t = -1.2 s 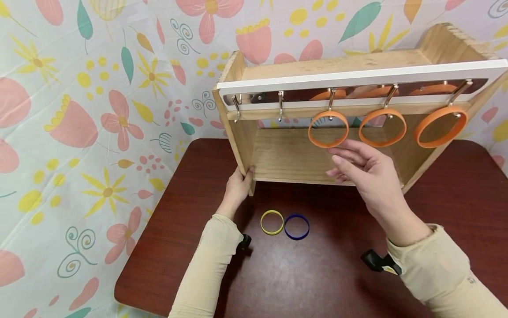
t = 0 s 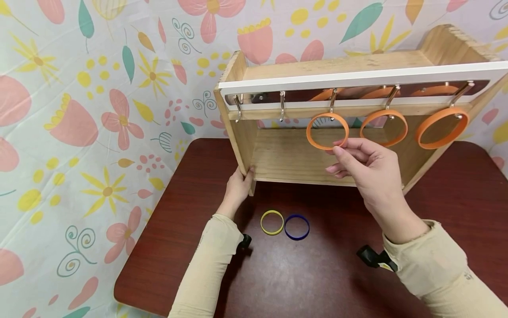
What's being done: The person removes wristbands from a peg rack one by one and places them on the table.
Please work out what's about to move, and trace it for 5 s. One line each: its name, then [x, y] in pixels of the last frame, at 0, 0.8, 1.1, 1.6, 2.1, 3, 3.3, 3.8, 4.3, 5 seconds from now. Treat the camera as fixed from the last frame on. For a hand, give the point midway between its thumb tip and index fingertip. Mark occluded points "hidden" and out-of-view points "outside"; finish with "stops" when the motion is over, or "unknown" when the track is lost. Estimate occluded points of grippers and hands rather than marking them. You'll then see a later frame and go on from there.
orange silicone wristband: [328, 132] [324, 139] [325, 145] [327, 154] [329, 161] [334, 171] [336, 173] [338, 180] [340, 184] [341, 191]
right hand: [342, 148] [345, 151] [346, 155] [349, 162] [352, 169] [358, 178] [359, 180] [361, 187] [361, 190] [363, 198]

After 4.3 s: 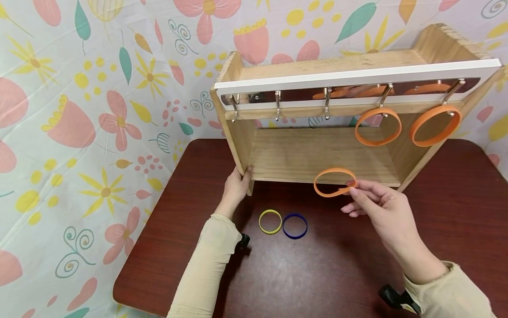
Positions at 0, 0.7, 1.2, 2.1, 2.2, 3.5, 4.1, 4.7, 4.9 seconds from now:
orange silicone wristband: [336, 182] [338, 189] [337, 197] [333, 213] [332, 214] [324, 223] [323, 226] stops
right hand: [356, 188] [359, 196] [357, 203] [352, 218] [351, 219] [344, 228] [343, 229] [341, 232] [340, 233]

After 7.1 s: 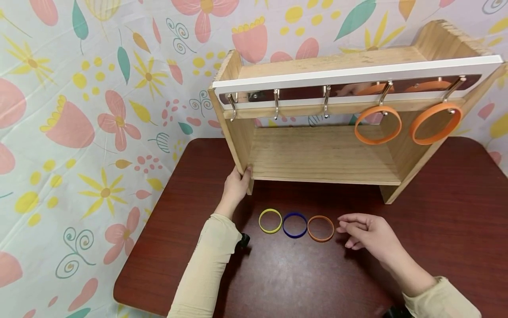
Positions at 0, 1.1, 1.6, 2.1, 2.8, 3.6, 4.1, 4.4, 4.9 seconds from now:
right hand: [349, 221] [361, 208] [368, 202] [371, 197] [376, 188] [380, 179] [382, 174] [382, 171] [384, 162]

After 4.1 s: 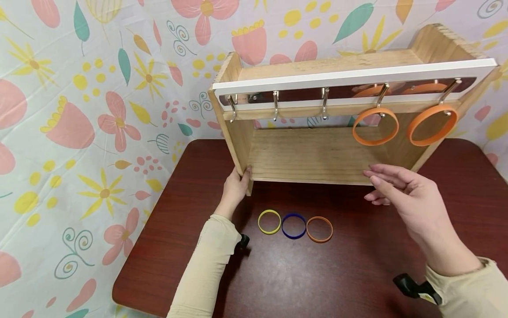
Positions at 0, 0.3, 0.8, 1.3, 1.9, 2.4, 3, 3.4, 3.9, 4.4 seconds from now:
orange silicone wristband: [375, 126] [375, 126] [375, 126] [375, 126] [375, 126] [375, 129] [377, 129] [378, 130] [379, 135] [377, 141]
right hand: [380, 175] [380, 172] [382, 163] [382, 154] [386, 148] [387, 148] [393, 146] [395, 145] [397, 147] [397, 153]

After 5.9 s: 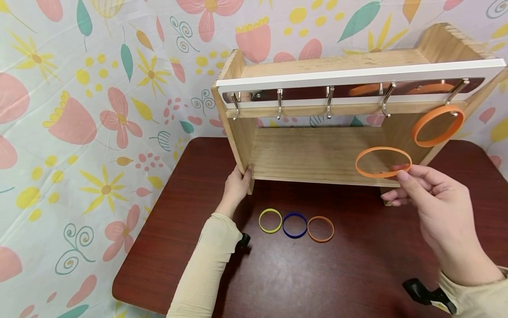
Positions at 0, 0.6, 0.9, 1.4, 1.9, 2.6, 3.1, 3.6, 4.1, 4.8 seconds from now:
orange silicone wristband: [383, 163] [383, 173] [381, 179] [375, 191] [370, 199] [363, 211] [357, 217] [352, 222] [350, 228] [350, 232]
right hand: [406, 173] [404, 182] [401, 189] [395, 200] [390, 207] [383, 216] [378, 221] [373, 225] [370, 229] [370, 232]

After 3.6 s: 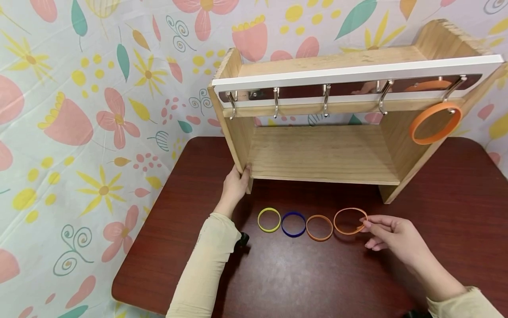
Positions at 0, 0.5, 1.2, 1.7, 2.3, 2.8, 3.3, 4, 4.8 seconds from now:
orange silicone wristband: [351, 221] [348, 226] [348, 230] stops
right hand: [371, 223] [369, 227] [368, 231] [368, 232] [367, 234] [366, 233] [369, 233] [372, 229] [383, 210]

